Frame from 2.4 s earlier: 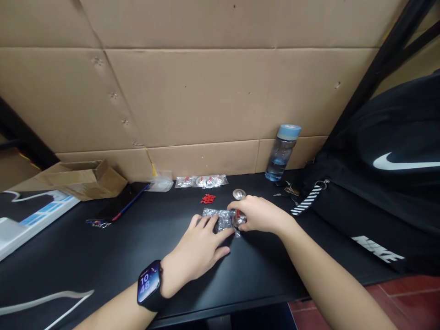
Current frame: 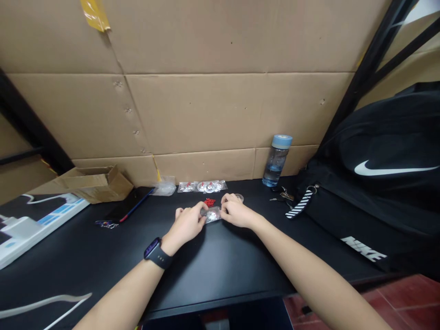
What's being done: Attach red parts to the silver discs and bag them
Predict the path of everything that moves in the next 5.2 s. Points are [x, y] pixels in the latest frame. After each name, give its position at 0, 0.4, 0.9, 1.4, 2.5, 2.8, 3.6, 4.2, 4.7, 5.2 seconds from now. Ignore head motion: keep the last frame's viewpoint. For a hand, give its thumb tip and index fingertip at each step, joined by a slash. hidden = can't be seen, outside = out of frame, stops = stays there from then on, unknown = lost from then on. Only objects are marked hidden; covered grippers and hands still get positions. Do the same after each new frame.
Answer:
small clear plastic bag: [213, 214] [215, 216] [211, 210] [211, 207] [186, 184] stops
silver disc: hidden hidden hidden hidden [237, 198] [238, 197] [235, 195] [221, 197] [215, 199] [213, 201]
left hand: [203, 218]/[208, 210] [213, 216]/[208, 217] [204, 213]/[207, 203] [204, 210]/[204, 200] [191, 185]/[187, 181] [206, 205]/[207, 203] [205, 211]/[204, 211] [208, 206]/[207, 206] [210, 199]/[210, 202] [210, 200]/[212, 199]
right hand: [220, 213]/[225, 217] [224, 219]/[213, 215] [219, 208]/[214, 209] [220, 211]/[215, 196] [236, 202]/[232, 189] [239, 204]/[234, 192] [236, 200]/[232, 192] [225, 207]/[220, 194] [219, 210]/[215, 192] [217, 211]/[213, 193]

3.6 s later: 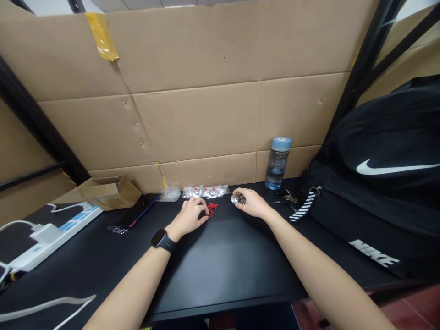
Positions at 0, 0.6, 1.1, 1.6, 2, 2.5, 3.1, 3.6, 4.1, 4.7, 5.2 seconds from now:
silver disc: [236, 199] [222, 202] [215, 204] [213, 206] [212, 206] [213, 205] [214, 205] [214, 207] [213, 213] [219, 227] [219, 227]
small red plastic part: hidden [210, 207] [213, 205] [208, 205] [208, 204] hidden hidden [211, 207] [216, 210] [219, 226] [219, 226]
left hand: [207, 216]/[207, 216] [210, 210]/[209, 210] [211, 204]/[212, 207] [211, 205]/[213, 204] [210, 205]/[213, 205] [211, 205]/[214, 205] [211, 205]/[214, 205] [218, 214]/[216, 197] [216, 220]/[217, 210] [204, 215]/[212, 210] [212, 213]/[211, 213]
right hand: [238, 205]/[233, 196] [226, 211]/[221, 198] [219, 214]/[215, 197] [218, 216]/[213, 198] [215, 216]/[214, 198] [213, 216]/[217, 200] [217, 210]/[217, 209] [218, 207]/[219, 211] [222, 208]/[222, 212] [232, 208]/[228, 204] [242, 208]/[237, 201]

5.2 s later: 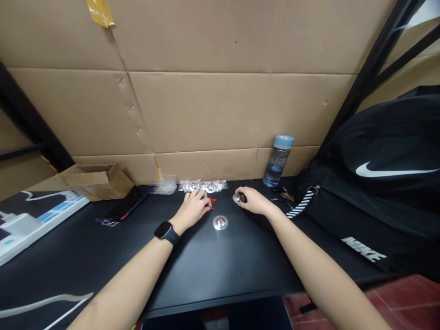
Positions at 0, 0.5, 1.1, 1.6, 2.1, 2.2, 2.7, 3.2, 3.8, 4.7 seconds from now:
silver disc: [238, 198] [238, 198] [236, 194] [217, 197] [217, 199] [217, 198] [217, 200] [218, 198] [214, 205] [226, 212]
small red plastic part: hidden hidden [209, 197] [211, 198] [213, 199] [213, 199] [213, 199] [214, 199] [217, 204] [228, 210]
left hand: [211, 207]/[210, 207] [212, 207]/[210, 210] [208, 198]/[209, 200] [213, 198]/[214, 198] [213, 199]/[214, 198] [213, 199]/[214, 199] [213, 200]/[214, 200] [214, 199]/[214, 199] [217, 207]/[217, 201] [170, 201]/[170, 196]
right hand: [240, 204]/[236, 196] [241, 201]/[237, 196] [237, 200]/[235, 190] [220, 208]/[219, 191] [220, 210]/[218, 192] [219, 210]/[218, 192] [218, 210]/[221, 199] [220, 201]/[219, 202] [221, 205]/[220, 208] [230, 208]/[231, 210]

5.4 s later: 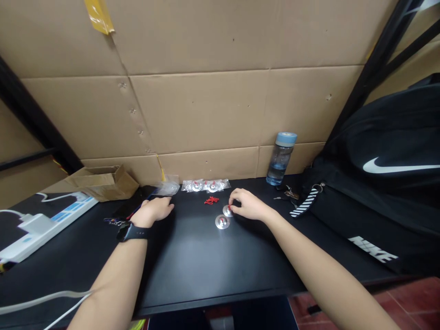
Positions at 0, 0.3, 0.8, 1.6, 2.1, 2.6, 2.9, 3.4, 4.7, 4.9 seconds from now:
silver disc: [222, 222] [222, 222] [222, 222] [225, 221] [220, 220] [215, 191] [218, 196] [223, 194] [240, 219] [234, 219]
silver disc: [228, 211] [227, 211] [227, 211] [231, 210] [232, 210] [222, 190] [221, 196] [225, 194] [241, 218] [235, 219]
small clear plastic bag: hidden hidden hidden [189, 196] [189, 196] [189, 196] [189, 196] hidden [220, 216] [219, 216]
small red plastic part: [223, 220] [223, 220] [223, 220] hidden hidden [209, 190] hidden hidden hidden hidden
left hand: [171, 205]/[171, 201] [170, 201]/[168, 196] [168, 199]/[168, 199] [227, 223]/[225, 220] [219, 215]/[218, 219] [210, 192]/[212, 193] [215, 195]/[216, 197] [202, 203]/[202, 200] [228, 248]/[237, 229] [230, 249]/[239, 230]
right hand: [232, 208]/[230, 207] [232, 208]/[230, 207] [232, 208]/[230, 208] [231, 210]/[228, 210] [235, 206]/[236, 211] [224, 192]/[225, 196] [222, 194]/[225, 195] [224, 198]/[221, 187] [246, 227]/[232, 216] [241, 227]/[229, 214]

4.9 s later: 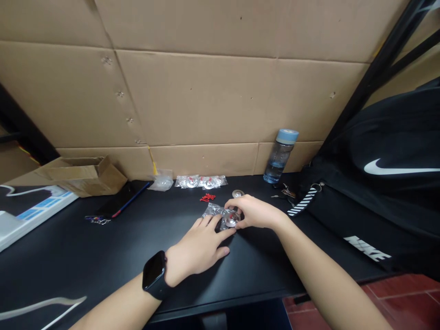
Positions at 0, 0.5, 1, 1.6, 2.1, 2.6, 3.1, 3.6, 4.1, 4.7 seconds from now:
silver disc: [232, 218] [224, 219] [220, 217] [216, 216] [215, 211] [216, 210] [218, 214] [217, 206] [236, 180] hidden
silver disc: [233, 217] [225, 218] [221, 217] [217, 216] [217, 211] [217, 210] [220, 214] [217, 206] [237, 179] hidden
small clear plastic bag: [218, 215] [219, 219] [222, 225] [222, 220] [217, 210] [216, 210] [219, 214] [216, 207] [235, 180] [232, 179]
left hand: [228, 249]/[237, 230] [225, 247]/[235, 231] [220, 247]/[233, 238] [211, 220]/[216, 215] [204, 214]/[207, 202] [203, 215]/[212, 209] [209, 219]/[213, 214] [206, 207]/[210, 196] [198, 199]/[200, 192] [202, 203]/[205, 202]
right hand: [239, 226]/[226, 212] [229, 219]/[220, 205] [221, 214]/[213, 201] [227, 222]/[227, 218] [227, 211]/[230, 216] [225, 211]/[217, 201] [225, 217]/[219, 211] [223, 209]/[220, 198] [240, 183]/[241, 175] [236, 186]/[233, 178]

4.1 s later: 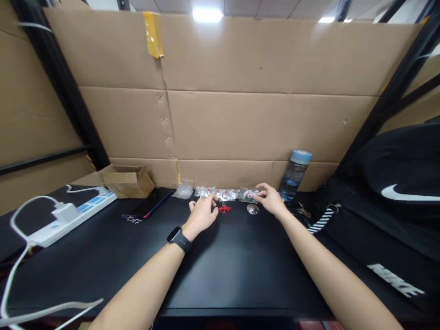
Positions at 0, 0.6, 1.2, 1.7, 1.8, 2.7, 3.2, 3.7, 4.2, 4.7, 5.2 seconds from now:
silver disc: [252, 209] [252, 209] [250, 206] [239, 205] [236, 207] [233, 208] [233, 207] [230, 212] [242, 232] stops
small red plastic part: hidden hidden hidden [227, 209] [228, 208] [229, 208] [231, 210] [234, 211] [243, 230] stops
left hand: [215, 209]/[217, 203] [219, 214]/[221, 213] [221, 209]/[222, 213] [227, 209]/[227, 206] [229, 209]/[229, 209] [228, 208]/[230, 208] [230, 208]/[230, 208] [233, 220]/[232, 208] [219, 215]/[222, 209] [222, 215]/[221, 214] [223, 210]/[221, 212]
right hand: [254, 198]/[255, 190] [249, 200]/[247, 193] [252, 210]/[248, 202] [241, 213]/[238, 199] [238, 215]/[235, 201] [233, 216]/[235, 202] [235, 209]/[234, 212] [238, 209]/[238, 212] [248, 216]/[245, 211] [252, 214]/[247, 201] [251, 209]/[247, 199]

